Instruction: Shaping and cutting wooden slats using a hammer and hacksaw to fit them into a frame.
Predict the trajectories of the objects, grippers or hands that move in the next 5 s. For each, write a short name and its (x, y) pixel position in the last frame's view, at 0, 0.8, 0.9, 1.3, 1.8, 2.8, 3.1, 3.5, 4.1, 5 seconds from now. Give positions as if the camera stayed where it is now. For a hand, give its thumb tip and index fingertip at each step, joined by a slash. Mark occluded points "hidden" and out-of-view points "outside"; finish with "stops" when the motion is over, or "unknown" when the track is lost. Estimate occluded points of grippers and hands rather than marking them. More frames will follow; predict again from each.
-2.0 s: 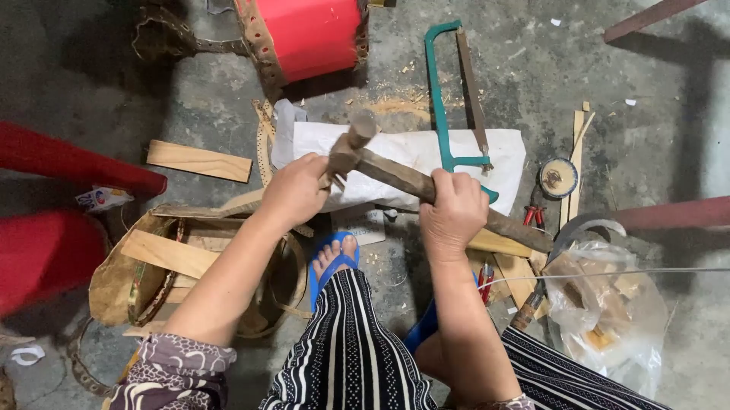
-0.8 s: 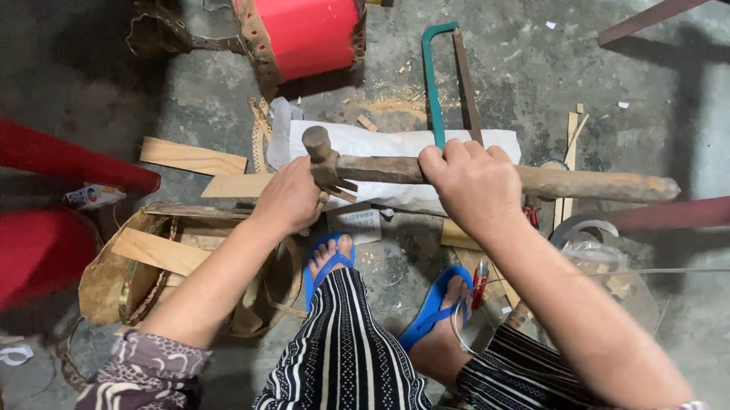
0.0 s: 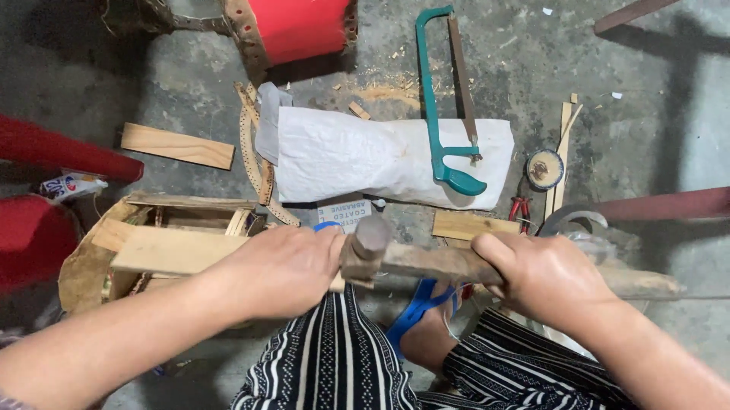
claw hammer with long wooden handle: (479, 269) (483, 296) (483, 295) (480, 312) (464, 310) (472, 330) (471, 327) (484, 312) (502, 330) (478, 293)
pale wooden slat with nail: (222, 257) (174, 288) (185, 283) (174, 276) (149, 286) (144, 352) (145, 356) (158, 328) (133, 355) (120, 317)
left hand: (328, 258)/(322, 250) (314, 291)/(332, 248) (308, 290)/(315, 268) (244, 288)/(255, 267) (222, 279)/(272, 222) (179, 277)/(279, 222) (198, 278)/(266, 220) (228, 311)/(265, 250) (208, 307)/(277, 238) (224, 273)/(243, 235)
right hand: (494, 278)/(492, 253) (506, 307)/(502, 284) (508, 309)/(496, 272) (499, 337)/(457, 303) (465, 323)/(464, 290) (474, 343)/(488, 303) (478, 333)/(491, 301) (487, 319)/(490, 296) (512, 323)/(514, 302) (494, 304)/(485, 267)

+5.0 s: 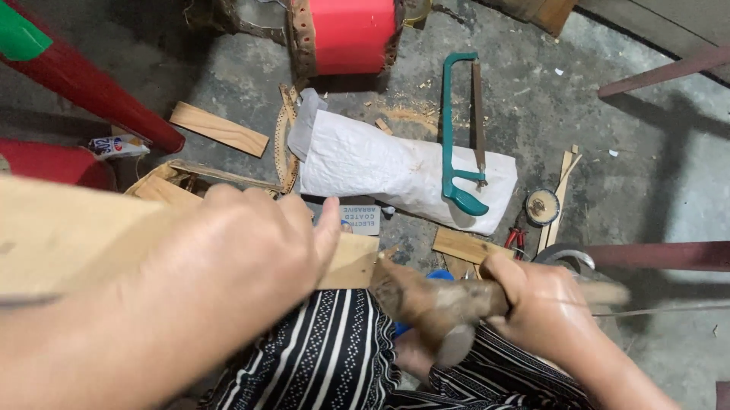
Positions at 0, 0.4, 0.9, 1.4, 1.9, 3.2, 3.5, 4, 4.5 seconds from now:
claw hammer with long wooden handle: (485, 298) (460, 255) (477, 298) (473, 306) (492, 289) (490, 296) (515, 249) (521, 226) (530, 202)
pale wooden slat with nail: (188, 248) (269, 215) (262, 265) (280, 275) (259, 216) (228, 226) (335, 196) (344, 214) (344, 225)
left hand: (277, 229)/(299, 199) (271, 227)/(321, 200) (304, 286)/(324, 230) (293, 284)/(327, 245) (318, 227)/(341, 191) (315, 224)/(370, 170) (317, 196)/(322, 181) (338, 243)/(365, 193) (346, 262)/(365, 199)
right hand: (498, 311)/(495, 274) (459, 293)/(455, 274) (489, 328)/(477, 309) (483, 341)/(478, 335) (493, 311)/(492, 285) (481, 292)/(508, 278) (502, 242)/(512, 239) (496, 213)/(505, 215) (501, 190)/(502, 196)

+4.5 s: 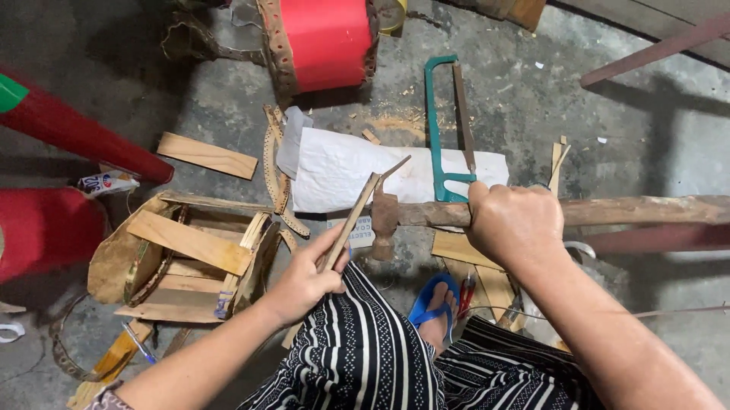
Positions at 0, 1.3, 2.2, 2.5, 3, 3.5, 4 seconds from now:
claw hammer with long wooden handle: (519, 213) (507, 246) (505, 258) (500, 270) (505, 231) (465, 224) (426, 222)
pale wooden slat with nail: (335, 251) (267, 289) (255, 301) (214, 318) (276, 276) (290, 261) (314, 257)
left hand: (340, 289)/(354, 222) (235, 323)/(285, 254) (287, 310)/(320, 236) (259, 321)/(318, 244) (308, 267)/(331, 222) (320, 216)/(329, 240) (349, 228)/(354, 247)
right hand: (489, 203)/(491, 209) (491, 215)/(498, 234) (489, 215)/(500, 240) (499, 217)/(496, 240) (475, 217)/(480, 226) (432, 216)/(442, 203) (405, 205)/(421, 202)

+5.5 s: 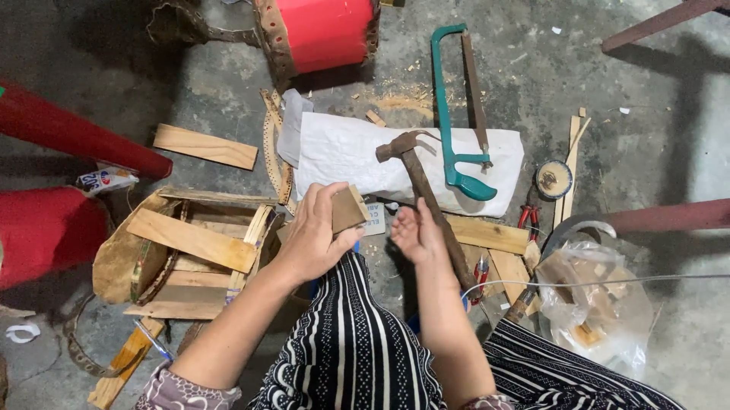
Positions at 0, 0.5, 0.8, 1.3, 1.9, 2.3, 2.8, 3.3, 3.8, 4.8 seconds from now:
claw hammer with long wooden handle: (440, 221) (468, 212) (477, 171) (500, 140) (499, 150) (469, 147) (492, 145) (473, 149) (527, 184) (426, 184)
pale wooden slat with nail: (336, 222) (331, 221) (320, 224) (335, 234) (326, 241) (306, 248) (296, 239) (293, 233) (277, 290) (245, 282)
left hand: (362, 229)/(343, 183) (351, 233)/(335, 203) (350, 231)/(335, 205) (354, 256)/(350, 221) (364, 260)/(354, 231) (366, 255)/(350, 234) (366, 247)/(355, 229) (359, 246)/(353, 224) (342, 293)/(339, 244) (344, 275)/(335, 267)
right hand: (420, 198)/(407, 211) (455, 179)/(443, 185) (480, 152)/(465, 164) (519, 105)/(494, 119) (464, 152)/(466, 160) (417, 164)/(430, 183) (445, 143)/(447, 180) (419, 164)/(445, 187) (511, 165)/(504, 176) (391, 240)/(410, 238)

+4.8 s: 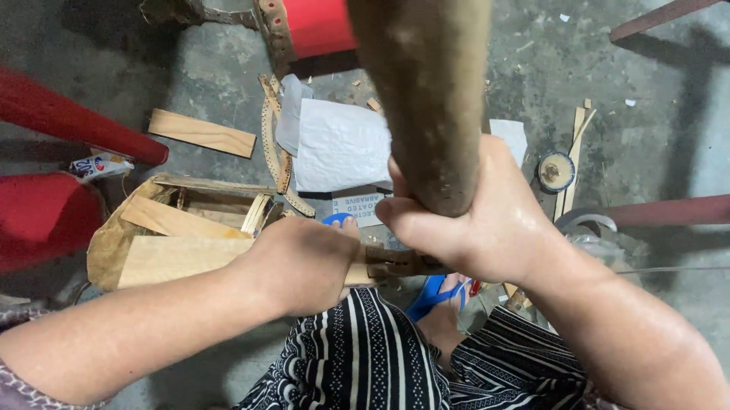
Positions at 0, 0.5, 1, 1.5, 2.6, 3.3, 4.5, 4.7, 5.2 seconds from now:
claw hammer with long wooden handle: (436, 159) (556, 178) (559, 201) (559, 184) (584, 169) (583, 158) (378, 150) (422, 136) (481, 175)
pale wooden slat with nail: (245, 261) (288, 276) (298, 267) (303, 267) (325, 234) (350, 230) (360, 198) (369, 196) (373, 196)
left hand: (345, 257)/(336, 249) (345, 273)/(335, 229) (341, 273)/(328, 237) (347, 271)/(339, 232) (387, 248)/(357, 218) (397, 245)/(375, 221) (380, 208)/(376, 198) (388, 209)/(391, 197) (386, 203)/(397, 190)
right hand: (397, 217)/(417, 216) (544, 164)/(538, 165) (555, 193)/(550, 184) (575, 152)/(558, 161) (603, 130)/(581, 142) (538, 144)/(541, 139) (369, 178)/(389, 169) (384, 161)/(406, 165) (415, 164)/(434, 181)

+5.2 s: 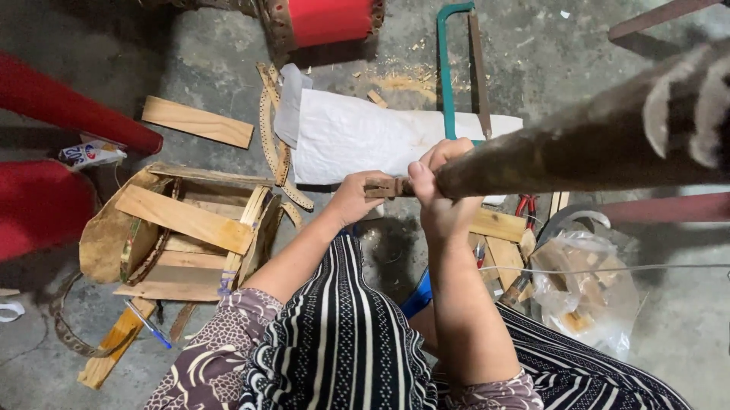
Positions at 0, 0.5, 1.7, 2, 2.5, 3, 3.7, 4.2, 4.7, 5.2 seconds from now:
claw hammer with long wooden handle: (485, 171) (485, 165) (507, 172) (517, 196) (719, 359) (726, 315) (712, 326) (684, 295) (562, 233) (514, 208)
pale wooden slat with nail: (372, 191) (368, 194) (407, 248) (407, 248) (402, 234) (393, 231) (429, 223) (414, 220) (397, 217) (405, 218)
left hand: (384, 197)/(395, 184) (385, 200)/(392, 184) (206, 283)/(206, 259) (342, 365)/(358, 348) (410, 277)/(409, 276) (398, 271)/(396, 265) (426, 231)/(437, 220) (409, 227)/(413, 213) (384, 222)/(388, 216) (415, 226)/(412, 214)
right hand: (418, 160)/(436, 177) (423, 158)/(438, 170) (465, 191)/(477, 190) (475, 193)/(474, 199) (630, 291)/(656, 318) (652, 275)/(656, 300) (705, 293)/(712, 306) (655, 255)/(647, 277) (504, 225)/(514, 246) (472, 217)/(495, 229)

